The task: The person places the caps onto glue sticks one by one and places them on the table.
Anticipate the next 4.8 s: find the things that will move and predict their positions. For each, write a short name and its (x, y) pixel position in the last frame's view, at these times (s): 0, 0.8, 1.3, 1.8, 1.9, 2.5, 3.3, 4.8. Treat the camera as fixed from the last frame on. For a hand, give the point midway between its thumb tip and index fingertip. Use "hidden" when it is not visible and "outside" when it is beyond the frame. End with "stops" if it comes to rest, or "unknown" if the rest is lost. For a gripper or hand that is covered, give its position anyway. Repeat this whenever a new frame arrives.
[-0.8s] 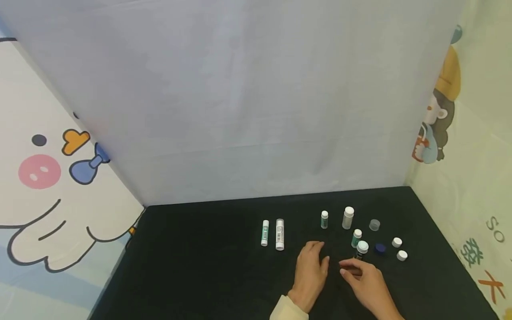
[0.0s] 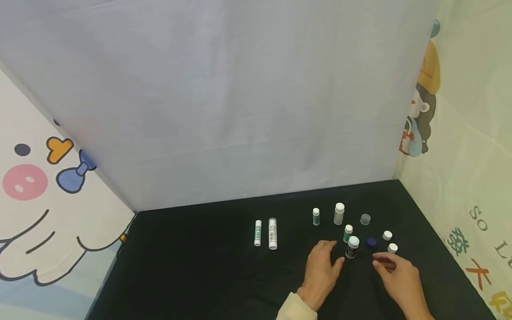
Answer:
blue glue stick: (352, 247) (352, 247) (352, 247) (352, 247) (352, 246) (354, 247) (337, 246) (309, 255)
dark blue cap: (370, 242) (370, 242) (371, 241) (372, 242) (372, 242) (374, 243) (368, 247) (325, 249)
left hand: (331, 244) (337, 243) (340, 243) (344, 241) (344, 241) (343, 242) (330, 243) (303, 251)
right hand: (364, 253) (368, 235) (361, 236) (360, 238) (360, 238) (361, 238) (355, 241) (319, 245)

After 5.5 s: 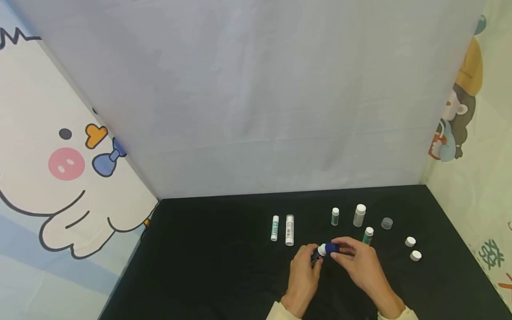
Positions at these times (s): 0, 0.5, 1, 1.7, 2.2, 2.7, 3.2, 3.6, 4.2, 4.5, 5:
blue glue stick: (319, 253) (319, 255) (320, 256) (317, 260) (316, 262) (318, 262) (315, 254) (314, 251) (311, 244) (310, 240) (310, 234)
dark blue cap: (331, 248) (328, 249) (327, 248) (323, 252) (321, 254) (321, 253) (321, 245) (319, 238) (316, 226) (313, 222) (311, 217)
left hand: (313, 249) (314, 248) (316, 249) (312, 258) (311, 262) (311, 260) (311, 251) (309, 244) (303, 238) (302, 235) (301, 231)
right hand: (325, 244) (321, 242) (321, 240) (313, 245) (310, 251) (311, 252) (310, 239) (309, 232) (307, 221) (304, 217) (302, 212)

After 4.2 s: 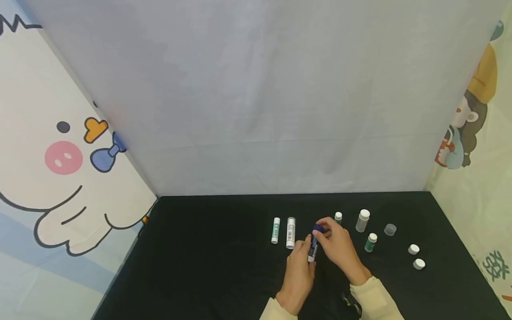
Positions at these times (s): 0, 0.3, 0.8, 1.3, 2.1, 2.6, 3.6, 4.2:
blue glue stick: (313, 248) (311, 244) (311, 237) (308, 230) (305, 232) (305, 230) (308, 236) (308, 236)
dark blue cap: (318, 230) (315, 225) (313, 220) (309, 220) (307, 221) stops
left hand: (304, 242) (303, 238) (303, 234) (302, 234) (299, 235) (299, 236) (309, 230) (322, 231)
right hand: (309, 224) (306, 220) (304, 215) (302, 215) (300, 217) (300, 216) (310, 220) (331, 237)

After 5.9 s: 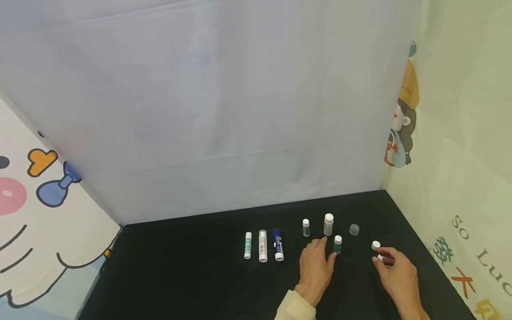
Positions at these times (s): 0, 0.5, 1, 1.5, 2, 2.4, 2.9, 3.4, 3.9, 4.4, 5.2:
green and white glue stick: (338, 244) (338, 244) (338, 244) (337, 242) (336, 243) (332, 244) (323, 248) (315, 253) (308, 255) (301, 258) (293, 263)
white cap: (380, 258) (380, 258) (380, 258) (381, 258) (381, 260) (376, 259) (358, 254) (338, 249) (327, 249) (314, 252) (299, 257)
left hand: (323, 239) (327, 239) (330, 238) (330, 239) (329, 239) (326, 240) (317, 244) (310, 248) (303, 250) (296, 253) (289, 257)
right hand: (367, 249) (373, 249) (371, 250) (371, 251) (370, 252) (366, 251) (349, 247) (331, 243) (320, 242) (307, 245) (293, 250)

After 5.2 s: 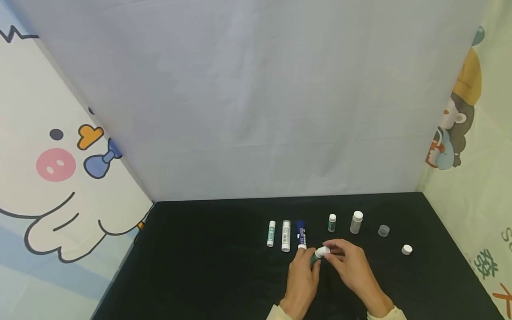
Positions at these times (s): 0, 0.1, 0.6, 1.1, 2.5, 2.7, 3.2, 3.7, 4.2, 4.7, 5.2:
green and white glue stick: (316, 257) (315, 257) (313, 260) (307, 260) (297, 261) (291, 261) (278, 264) (270, 265) (268, 265) (268, 265) (269, 269)
white cap: (324, 252) (323, 252) (319, 254) (313, 255) (300, 254) (294, 254) (281, 255) (272, 255) stops
left hand: (311, 251) (310, 251) (308, 252) (304, 256) (292, 258) (287, 258) (274, 260) (267, 259) stops
right hand: (317, 244) (315, 244) (311, 246) (305, 246) (293, 247) (287, 246) (274, 249) (268, 251) (265, 251) (265, 251) (270, 252)

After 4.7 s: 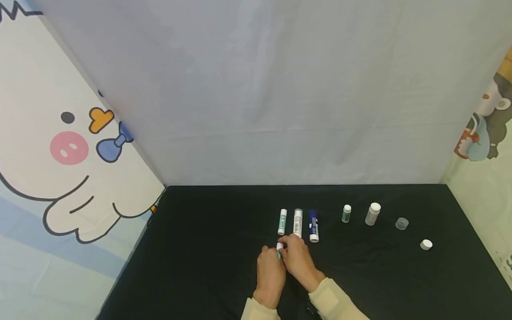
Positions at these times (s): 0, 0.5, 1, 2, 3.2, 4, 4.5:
left hand: (275, 249) (276, 249) (282, 237) (308, 233) (327, 228) (334, 220) (337, 213)
right hand: (275, 241) (281, 242) (304, 244) (350, 241) (395, 241) (413, 240) (417, 240)

